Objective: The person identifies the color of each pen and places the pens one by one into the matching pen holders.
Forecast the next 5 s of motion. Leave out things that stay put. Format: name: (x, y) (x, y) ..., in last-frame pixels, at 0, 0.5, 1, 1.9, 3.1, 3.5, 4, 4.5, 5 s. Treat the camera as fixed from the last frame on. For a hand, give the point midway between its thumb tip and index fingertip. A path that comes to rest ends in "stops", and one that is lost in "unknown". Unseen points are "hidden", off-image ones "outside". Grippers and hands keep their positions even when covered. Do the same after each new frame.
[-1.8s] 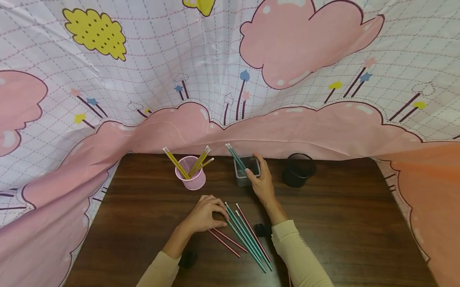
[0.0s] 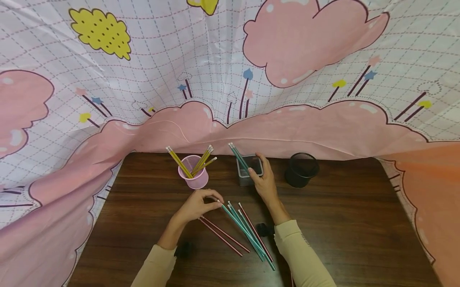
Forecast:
teal pencil: (241, 228) (240, 216) (231, 201) (229, 175) (232, 162) (242, 156) stops
left hand: (225, 202) (223, 197) (217, 180) (217, 157) (219, 139) (219, 140) (231, 152) (236, 159) (239, 166)
right hand: (255, 161) (255, 160) (255, 160) (255, 160) (255, 162) (255, 162) (255, 162) (259, 164) (263, 166)

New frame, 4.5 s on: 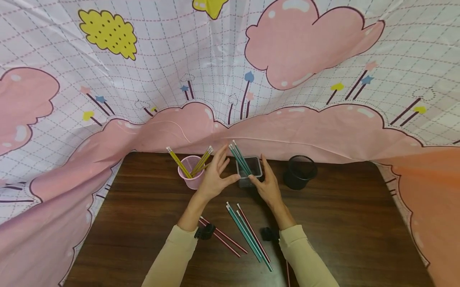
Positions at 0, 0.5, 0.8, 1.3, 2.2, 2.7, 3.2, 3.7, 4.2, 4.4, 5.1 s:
teal pencil: (254, 240) (254, 240) (254, 240) (254, 240) (254, 240) (254, 240) (253, 240) (253, 240) (253, 239) (253, 234) (251, 222)
left hand: (236, 159) (239, 166) (239, 168) (242, 165) (239, 164) stops
right hand: (258, 165) (263, 167) (267, 169) (270, 171) (258, 185) (242, 210) (243, 212) (245, 212) (246, 209) (246, 204) (252, 187)

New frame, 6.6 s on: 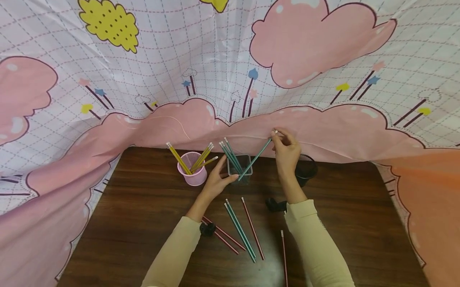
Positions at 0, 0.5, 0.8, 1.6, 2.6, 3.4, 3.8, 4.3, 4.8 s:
teal pencil: (241, 228) (241, 228) (241, 228) (241, 228) (243, 227) (244, 219) (240, 230) (241, 229) (243, 225)
red striped pencil: (253, 229) (253, 229) (253, 229) (253, 229) (253, 229) (257, 223) stops
right hand: (276, 131) (270, 130) (272, 138) (262, 178) (239, 209) (241, 205) (239, 208) (236, 217) (238, 213)

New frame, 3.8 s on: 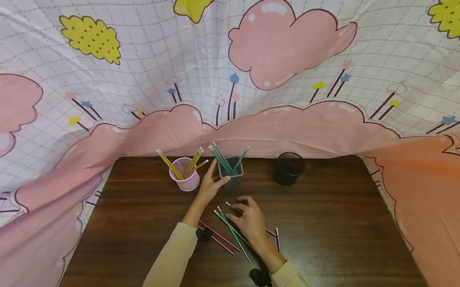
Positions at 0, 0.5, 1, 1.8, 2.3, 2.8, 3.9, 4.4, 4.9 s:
teal pencil: (234, 230) (235, 229) (237, 226) (244, 208) (246, 198) (245, 186) (242, 149) (240, 160) (240, 160)
right hand: (232, 209) (229, 218) (231, 214) (238, 196) (240, 181) (241, 168) (250, 136) (252, 139) (250, 145)

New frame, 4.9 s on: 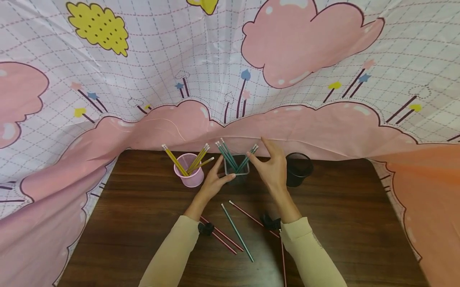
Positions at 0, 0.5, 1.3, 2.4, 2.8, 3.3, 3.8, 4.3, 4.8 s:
right hand: (258, 144) (257, 155) (256, 167) (246, 188) (238, 201) (234, 210) (232, 218) stops

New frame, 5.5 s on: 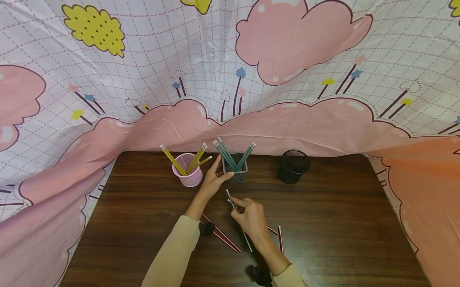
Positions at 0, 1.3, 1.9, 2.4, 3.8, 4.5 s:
teal pencil: (239, 221) (248, 179) (249, 160) (252, 146) (247, 157) (247, 157)
left hand: (230, 162) (229, 162) (229, 162) (229, 162) (227, 164) (220, 175)
right hand: (237, 203) (258, 158) (260, 140) (266, 132) (272, 142) (288, 148)

